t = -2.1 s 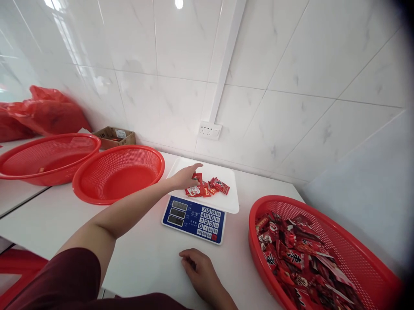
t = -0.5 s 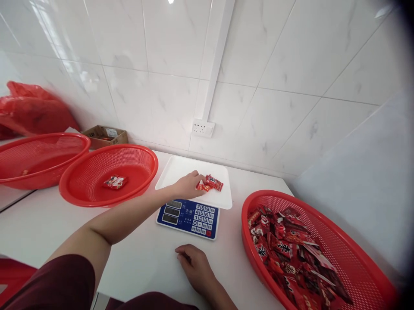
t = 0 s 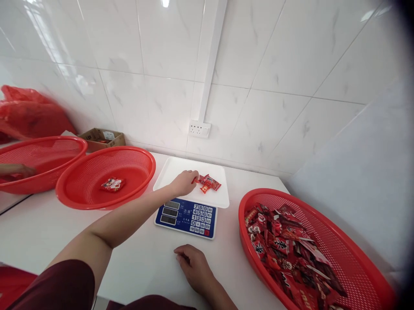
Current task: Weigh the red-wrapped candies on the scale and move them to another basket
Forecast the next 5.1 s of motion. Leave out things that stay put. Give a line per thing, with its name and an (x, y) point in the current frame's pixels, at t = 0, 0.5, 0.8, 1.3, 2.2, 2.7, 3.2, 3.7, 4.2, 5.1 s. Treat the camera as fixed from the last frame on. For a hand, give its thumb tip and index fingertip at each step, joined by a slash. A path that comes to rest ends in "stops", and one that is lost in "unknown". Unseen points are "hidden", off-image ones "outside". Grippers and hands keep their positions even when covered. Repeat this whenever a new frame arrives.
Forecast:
bunch of small orange-red candies: (204, 184) (204, 185) (162, 158) (129, 178) stops
red candy packet with white lettering: (212, 183) (212, 183) (212, 183) (212, 183) (205, 179) (128, 170) hidden hidden hidden hidden
left hand: (194, 182)/(199, 182) (205, 188)/(203, 185) (165, 161)/(162, 164) (147, 163)/(144, 158) (199, 177)/(204, 177) (124, 164)/(126, 156) (151, 188)/(152, 180) (206, 279)/(216, 279) (207, 268)/(213, 270) (208, 268)/(215, 270)
right hand: (181, 255)/(172, 252) (181, 255)/(172, 252) (180, 255)/(172, 254) (180, 255)/(172, 254) (179, 258)/(172, 253) (177, 260)/(169, 254) (181, 262)/(173, 254) (274, 253)/(267, 234) (273, 248)/(275, 236) unknown

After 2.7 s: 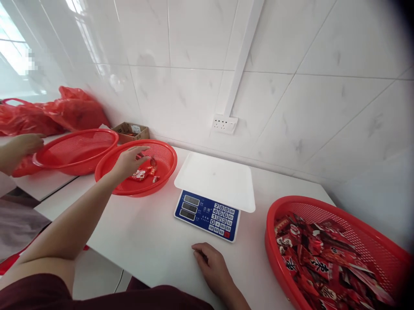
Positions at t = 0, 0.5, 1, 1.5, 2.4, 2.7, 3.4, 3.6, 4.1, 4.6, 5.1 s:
dark red candy packet: hidden hidden hidden hidden hidden hidden hidden hidden (339, 249) (238, 223) (201, 210)
handful of small red candies: hidden hidden hidden hidden hidden hidden hidden hidden (327, 259) (228, 231) (205, 227)
left hand: (148, 156)/(150, 149) (173, 181)/(174, 174) (225, 283)/(235, 285) (226, 272)/(233, 275) (228, 272)/(235, 275) (227, 271)/(234, 274) (226, 271)/(232, 272) (225, 272)/(233, 272) (227, 273)/(233, 273) (218, 210)/(239, 216) (201, 199)/(219, 212)
right hand: (195, 256)/(187, 249) (199, 259)/(191, 250) (313, 275)/(303, 250) (310, 267)/(312, 254) unknown

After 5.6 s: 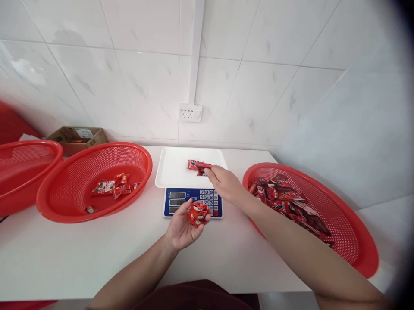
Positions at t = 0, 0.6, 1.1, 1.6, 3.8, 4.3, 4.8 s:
handful of small red candies: (198, 214) (202, 223) (208, 230) (205, 227) stops
white paper tissue: (389, 269) (389, 269) (389, 269) (388, 265) hidden hidden (284, 228)
left hand: (192, 200)/(202, 204) (197, 208)/(205, 214) (206, 218)/(213, 222) (203, 217)/(210, 218) stops
right hand: (204, 170)/(200, 173) (231, 237)/(220, 226) (276, 248)/(266, 235) (337, 247)/(332, 242) unknown

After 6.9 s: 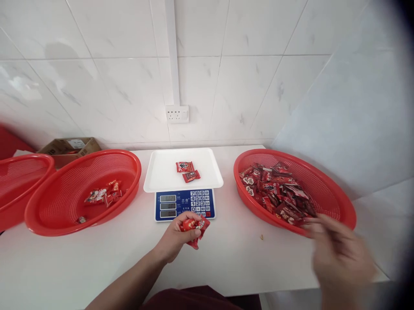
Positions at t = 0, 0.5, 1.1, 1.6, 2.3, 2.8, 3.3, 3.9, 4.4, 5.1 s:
handful of small red candies: (195, 229) (191, 228) (198, 230) (198, 225) (206, 234) (205, 243) (203, 242) (201, 238) (201, 235) (205, 237)
small red candy: hidden hidden hidden hidden (191, 231) (170, 176) stops
orange-red candy: hidden hidden hidden hidden (185, 223) (166, 166) (179, 178) (182, 183) stops
small red patterned candy: hidden hidden hidden hidden hidden hidden hidden hidden (195, 236) (177, 186)
left hand: (202, 232)/(199, 222) (191, 215)/(194, 205) (204, 227)/(204, 219) (192, 224)/(192, 207) (192, 225)/(200, 213) (174, 163)/(176, 156) (172, 159)/(173, 151) (203, 246)/(203, 235) (201, 241)/(199, 231) (181, 188)/(179, 184)
right hand: (281, 224)/(282, 211) (210, 214)/(209, 216) (200, 222)/(198, 219) (209, 212)/(203, 215) (204, 233)/(206, 227) (202, 241)/(203, 235) (200, 241)/(201, 236) (202, 237)/(203, 232) (201, 239)/(204, 234) (207, 225)/(198, 225)

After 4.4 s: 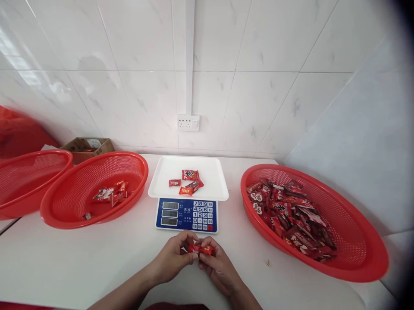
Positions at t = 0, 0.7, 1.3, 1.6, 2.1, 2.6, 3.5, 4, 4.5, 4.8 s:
handful of small red candies: (201, 250) (205, 252) (203, 259) (203, 261) (201, 264) (203, 268) (201, 262) (202, 259) (207, 270) (201, 260)
small red patterned candy: (194, 249) (181, 193) (186, 184) (186, 184) (186, 184) (186, 184) (186, 184) (186, 184) (186, 184) hidden
orange-red candy: hidden hidden hidden hidden hidden hidden (196, 253) (198, 249) (175, 182) (181, 186)
left hand: (199, 257)/(199, 245) (184, 196)/(182, 192) (203, 250)/(208, 239) (206, 255)/(206, 253) (199, 255)/(193, 259) (201, 256)/(200, 250) (201, 254)/(202, 247) (203, 250)/(203, 250) (177, 184)/(176, 180) (175, 192)/(177, 188)
right hand: (200, 255)/(204, 249) (207, 240)/(198, 238) (202, 244)/(192, 249) (202, 248)/(198, 256) (203, 248)/(198, 263) (202, 250)/(203, 268) (202, 250)/(201, 270) (206, 246)/(202, 264) (206, 246)/(201, 262) (201, 261)/(201, 254)

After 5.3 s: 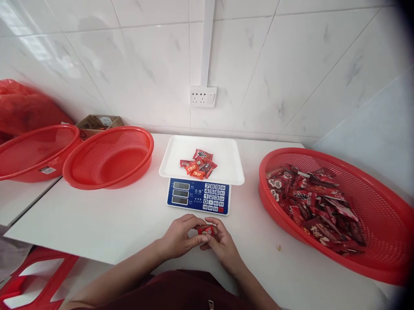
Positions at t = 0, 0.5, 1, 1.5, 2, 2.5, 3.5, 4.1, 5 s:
red candy with white emblem: hidden hidden hidden hidden (283, 183) (272, 177) (204, 159) (204, 159) (208, 163)
left hand: (207, 237)/(209, 227) (206, 233)/(209, 230) (207, 234)/(201, 235) (210, 237)/(207, 251) (214, 240)/(211, 250) (214, 240)/(212, 253) (216, 246)/(215, 254) (204, 236)/(204, 239) (209, 164)/(208, 156)
right hand: (205, 233)/(204, 221) (207, 229)/(205, 216) (208, 230)/(206, 236) (211, 230)/(208, 241) (312, 211)/(304, 216) (271, 195)/(266, 189) (222, 202)/(219, 201) (208, 239)/(212, 246) (208, 241)/(206, 238)

